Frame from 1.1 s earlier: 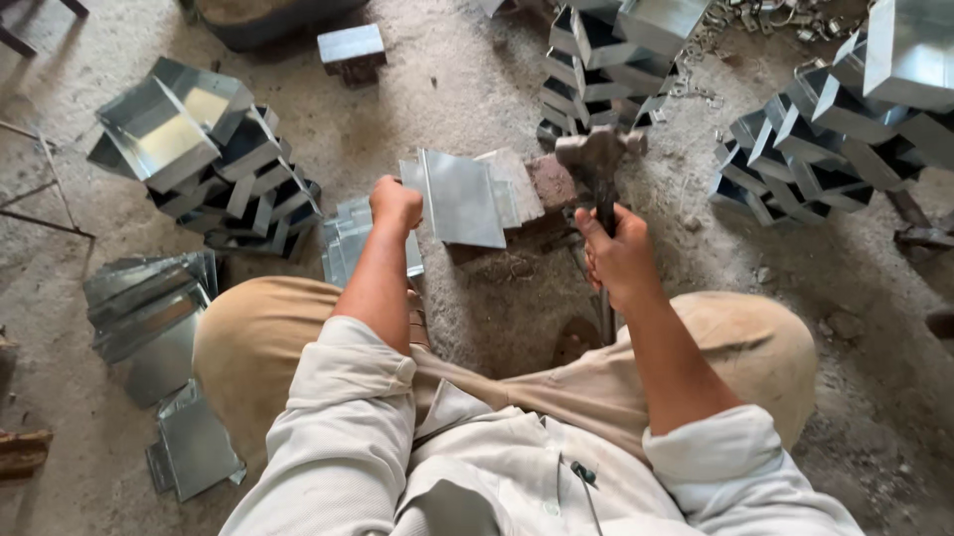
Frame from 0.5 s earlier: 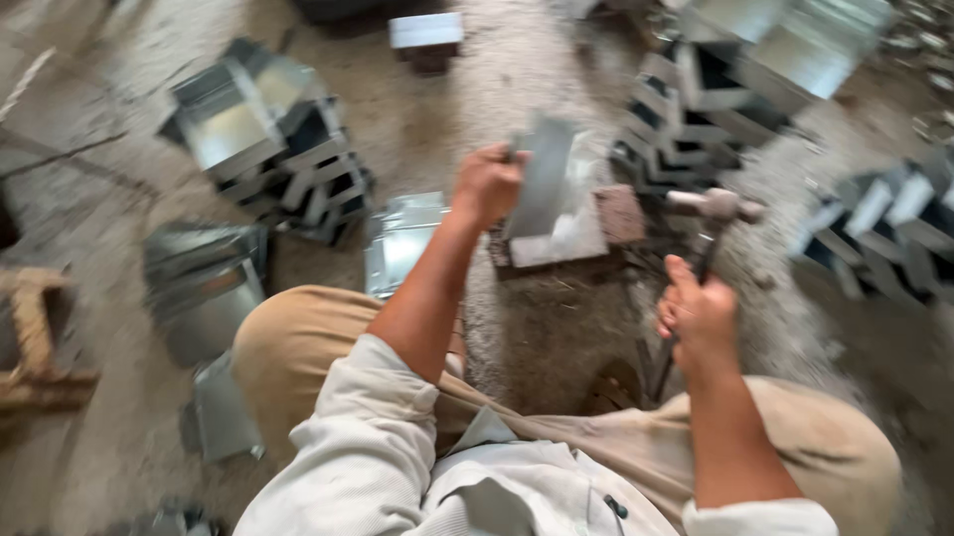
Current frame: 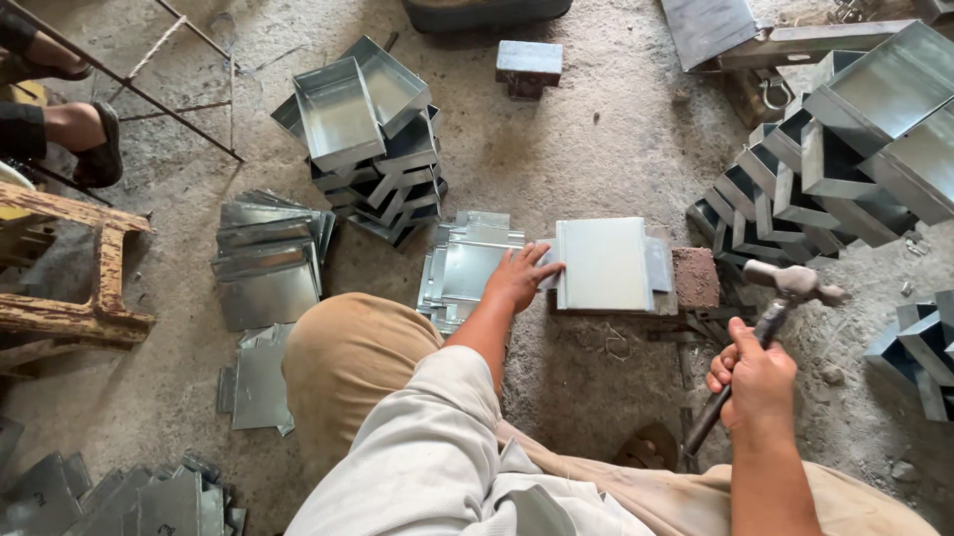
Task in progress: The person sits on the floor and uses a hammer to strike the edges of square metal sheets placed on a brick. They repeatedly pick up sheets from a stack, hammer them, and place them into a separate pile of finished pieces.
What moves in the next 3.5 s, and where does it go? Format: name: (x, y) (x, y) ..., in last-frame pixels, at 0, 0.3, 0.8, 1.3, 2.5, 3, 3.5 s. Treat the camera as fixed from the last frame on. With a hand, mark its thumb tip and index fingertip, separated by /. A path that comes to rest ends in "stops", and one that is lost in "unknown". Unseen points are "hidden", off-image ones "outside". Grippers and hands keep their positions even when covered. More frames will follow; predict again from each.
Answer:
ball-peen hammer: (769, 322) (716, 308) (855, 286) (706, 259) (732, 249) (682, 255) (652, 283)
square metal sheet with tabs: (602, 264) (599, 266) (579, 251) stops
left hand: (528, 285)/(561, 264) (557, 267)/(530, 227) (554, 269)/(529, 226) (554, 264)/(537, 222) (565, 282)/(554, 230) stops
right hand: (739, 319)/(743, 342) (689, 322)/(695, 334) (746, 287)/(758, 277) (683, 300)/(690, 294) (698, 281)/(701, 283) (673, 296)/(677, 290) (653, 315)/(662, 302)

